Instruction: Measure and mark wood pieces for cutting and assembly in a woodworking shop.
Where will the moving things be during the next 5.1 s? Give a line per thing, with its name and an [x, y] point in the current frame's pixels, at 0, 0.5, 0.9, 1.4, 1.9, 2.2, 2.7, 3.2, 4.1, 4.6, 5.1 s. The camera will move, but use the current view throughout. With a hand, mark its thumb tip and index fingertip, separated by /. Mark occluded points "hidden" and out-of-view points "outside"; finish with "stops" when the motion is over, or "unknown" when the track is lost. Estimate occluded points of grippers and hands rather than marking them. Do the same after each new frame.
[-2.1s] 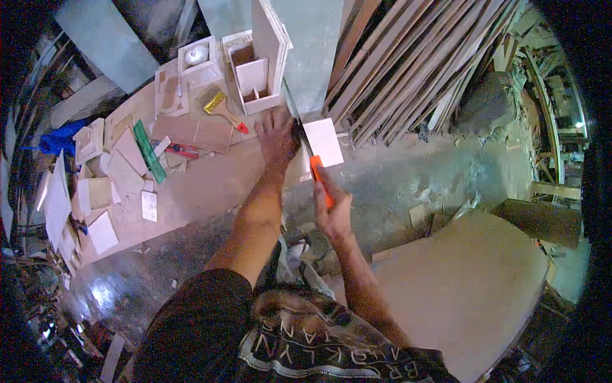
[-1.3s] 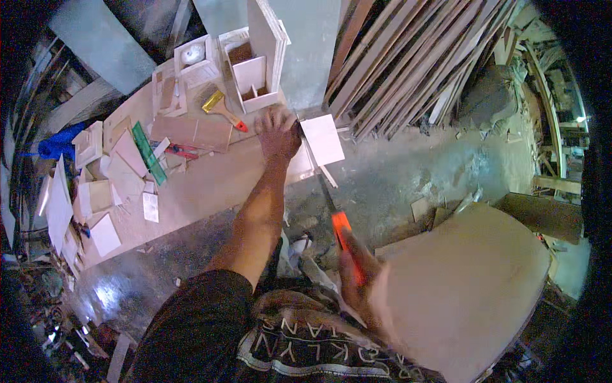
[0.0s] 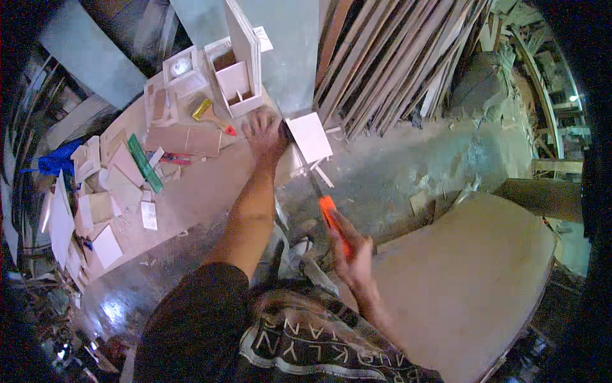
hand saw with orange handle: [317, 187] [315, 184] [300, 156] [308, 173] [309, 173] [317, 191] [321, 196] [310, 171] [316, 180] [308, 168] [304, 159]
right hand: [334, 230]/[334, 213] [331, 226]/[331, 207] [320, 200]/[320, 186] [323, 212]/[322, 193] [327, 216]/[327, 200] [337, 237]/[336, 221] [340, 239]/[339, 225] [328, 210]/[329, 199] [334, 224]/[333, 208] [328, 207]/[328, 194] [325, 202]/[325, 190]

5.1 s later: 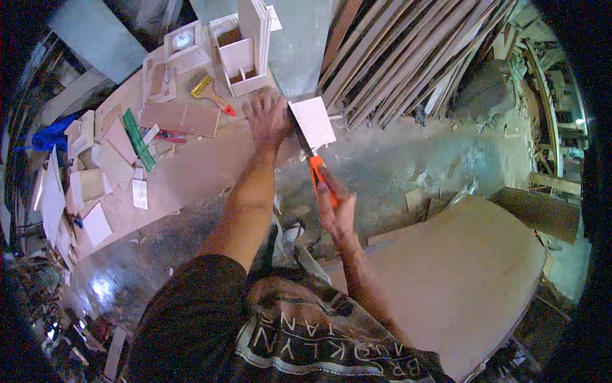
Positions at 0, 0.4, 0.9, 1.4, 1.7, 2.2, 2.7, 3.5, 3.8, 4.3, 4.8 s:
hand saw with orange handle: [305, 146] [323, 188] [328, 207] [329, 193] [314, 162] [316, 166] [331, 196] [329, 202] [321, 203] [372, 247] [391, 227]
small plywood board: [300, 128] [299, 129] [299, 129] [301, 129] [302, 129] [302, 128] [302, 128] [301, 129] [287, 146] [280, 146] [267, 132]
left hand: [284, 108]/[280, 98] [284, 111]/[280, 99] [283, 111]/[279, 100] [286, 112]/[286, 98] [291, 116]/[299, 101] [291, 116]/[294, 106] [290, 113]/[298, 102] [289, 113]/[297, 104] [289, 118]/[296, 110] [290, 111]/[290, 100] [262, 159]/[255, 127]
right hand: [323, 192]/[323, 179] [338, 231]/[340, 213] [344, 250]/[346, 233] [347, 238]/[348, 220] [331, 203]/[331, 184] [335, 200]/[334, 188] [351, 245]/[350, 224] [347, 242]/[345, 226] [336, 231]/[329, 223] [373, 281]/[376, 273] [410, 246]/[408, 238]

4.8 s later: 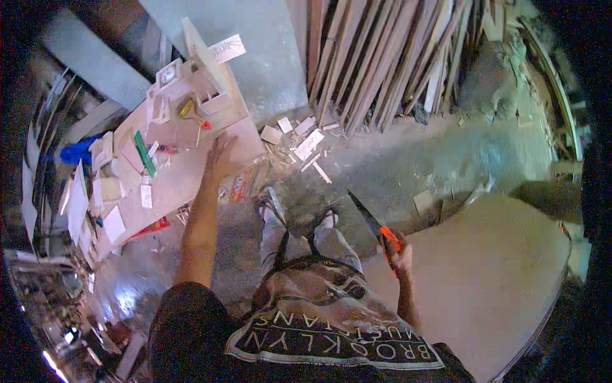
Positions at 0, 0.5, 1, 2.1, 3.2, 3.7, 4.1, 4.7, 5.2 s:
hand saw with orange handle: [375, 224] [404, 198] [247, 177] [203, 172] stops
small plywood board: [243, 141] [242, 137] [168, 230] [134, 199] [91, 193] [109, 184] [110, 196] stops
left hand: [240, 164]/[233, 138] [265, 145]/[232, 140] [163, 242]/[169, 224] [143, 212]/[129, 199] [96, 205]/[94, 201] [111, 202]/[110, 197] [121, 208]/[114, 195] [111, 210]/[102, 181] [114, 208]/[101, 183]
right hand: [389, 240]/[389, 233] [441, 221]/[436, 225] [326, 150]/[320, 164] [142, 197]/[147, 187] [87, 181]/[85, 179] [109, 170]/[107, 170] [104, 180]/[99, 173] [120, 204]/[108, 179] [124, 237]/[118, 218]

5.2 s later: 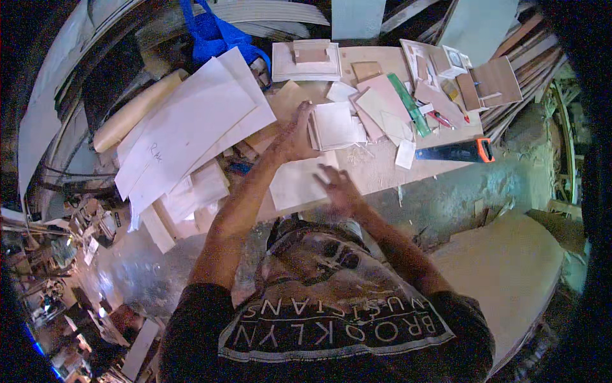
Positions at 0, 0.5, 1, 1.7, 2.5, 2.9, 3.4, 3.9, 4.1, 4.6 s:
small plywood board: [312, 130] [293, 140] [289, 152] hidden hidden hidden hidden [269, 195] stops
white rectangular plywood panel: [302, 182] [318, 197] [330, 142] [328, 141] [307, 184] [302, 177] [302, 175] [302, 172] stops
left hand: [320, 152]/[308, 104] [303, 167]/[279, 116] [294, 179]/[277, 130] [300, 180]/[291, 136] [285, 214]/[266, 179] [291, 215]/[262, 177] [289, 215]/[250, 181] [286, 211]/[257, 175] [287, 210]/[260, 174] [282, 205]/[262, 175]
right hand: [319, 202]/[317, 171] [330, 219]/[310, 184] [344, 171]/[323, 128] [327, 127]/[327, 96] [343, 165]/[345, 149] [333, 168]/[328, 130] [349, 173]/[311, 142] [351, 173]/[312, 140] stops

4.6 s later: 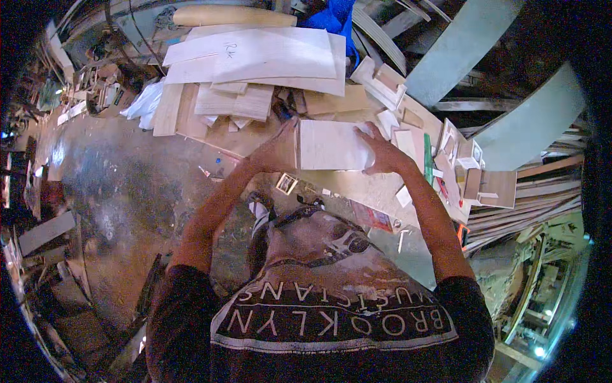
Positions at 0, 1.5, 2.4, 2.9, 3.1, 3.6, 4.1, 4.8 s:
left hand: [295, 165]/[301, 128] [300, 139]/[293, 116] [303, 137]/[295, 119] [302, 137]/[295, 125] [301, 138]/[295, 123] [301, 138]/[293, 119] [301, 138]/[293, 119] [303, 138]/[298, 117]
right hand: [370, 174]/[358, 129] [328, 172]/[312, 129] [343, 138]/[353, 110] [363, 143]/[364, 141] stops

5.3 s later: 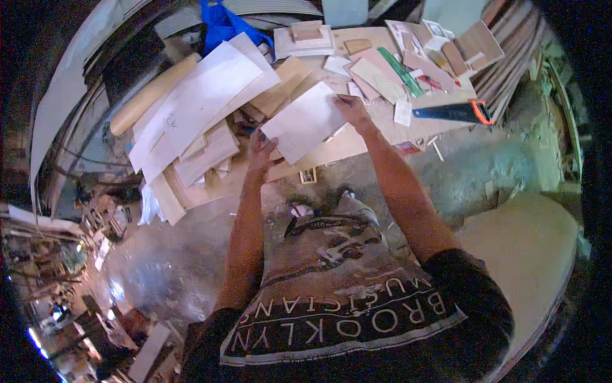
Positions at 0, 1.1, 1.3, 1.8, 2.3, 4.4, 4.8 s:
left hand: [278, 143]/[264, 126] [273, 137]/[255, 123] [276, 136]/[257, 119] [276, 131]/[259, 114] [278, 191]/[274, 187] [295, 167]/[282, 135] [294, 166]/[264, 129]
right hand: [333, 100]/[335, 99] [371, 279]/[370, 284] [365, 267]/[364, 273] [349, 280]/[348, 281] [358, 267]/[359, 266] [348, 128]/[304, 104] [348, 124]/[305, 105]

